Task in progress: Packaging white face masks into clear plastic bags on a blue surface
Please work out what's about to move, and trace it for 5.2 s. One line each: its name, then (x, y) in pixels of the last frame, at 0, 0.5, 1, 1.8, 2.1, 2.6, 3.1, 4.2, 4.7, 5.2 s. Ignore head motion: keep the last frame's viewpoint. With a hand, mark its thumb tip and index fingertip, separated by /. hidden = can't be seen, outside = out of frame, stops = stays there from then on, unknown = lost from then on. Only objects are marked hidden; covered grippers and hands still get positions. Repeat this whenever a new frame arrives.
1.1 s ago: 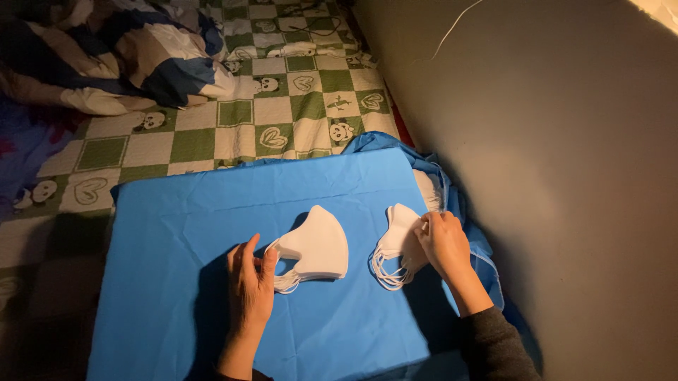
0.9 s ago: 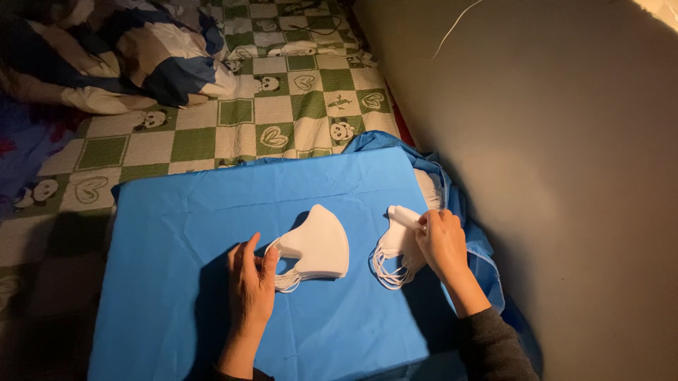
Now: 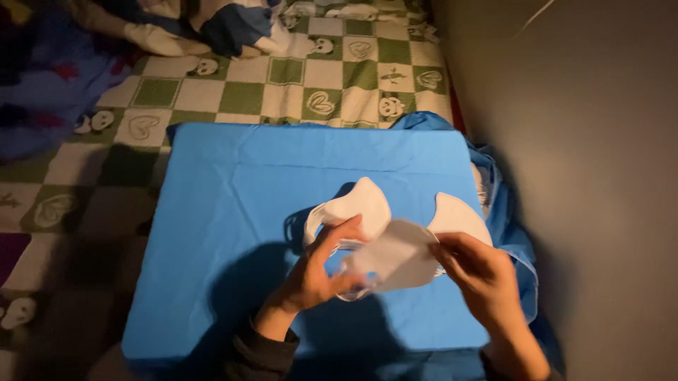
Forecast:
white face mask: (396, 256) (366, 213) (360, 215) hidden hidden hidden hidden hidden hidden hidden
thick stack of white face masks: (356, 210) (356, 210) (356, 210) (362, 223) (366, 223) (385, 271) (396, 273) (394, 271) (390, 275) (390, 289)
left hand: (359, 276)/(356, 221) (323, 217)/(319, 199) (326, 222)/(318, 203) (353, 225)/(329, 203) (353, 225)/(334, 208) (354, 278)/(359, 247) (377, 278)/(379, 248) (374, 284)/(381, 247) (367, 289)/(379, 260) (368, 297)/(379, 272)
right hand: (437, 255)/(432, 244) (395, 212)/(398, 190) (381, 215)/(385, 195) (368, 223)/(382, 197) (373, 221)/(389, 191) (381, 288)/(383, 244) (388, 294)/(411, 243) (389, 299)/(407, 245) (392, 309)/(397, 254) (389, 305)/(395, 257)

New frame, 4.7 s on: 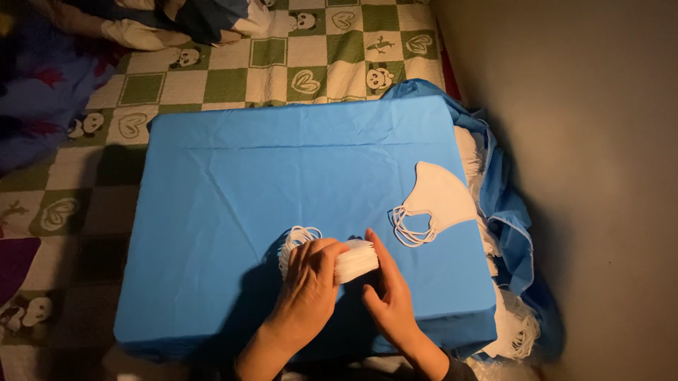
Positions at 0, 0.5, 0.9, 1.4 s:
thick stack of white face masks: (347, 260) (348, 275) (346, 278) (351, 250)
left hand: (339, 275)/(346, 246) (339, 282)/(345, 257) (335, 286)/(343, 262) (310, 276)/(308, 242)
right hand: (370, 293)/(372, 237) (366, 289)/(369, 240) (366, 291)/(358, 259) (372, 264)/(375, 232)

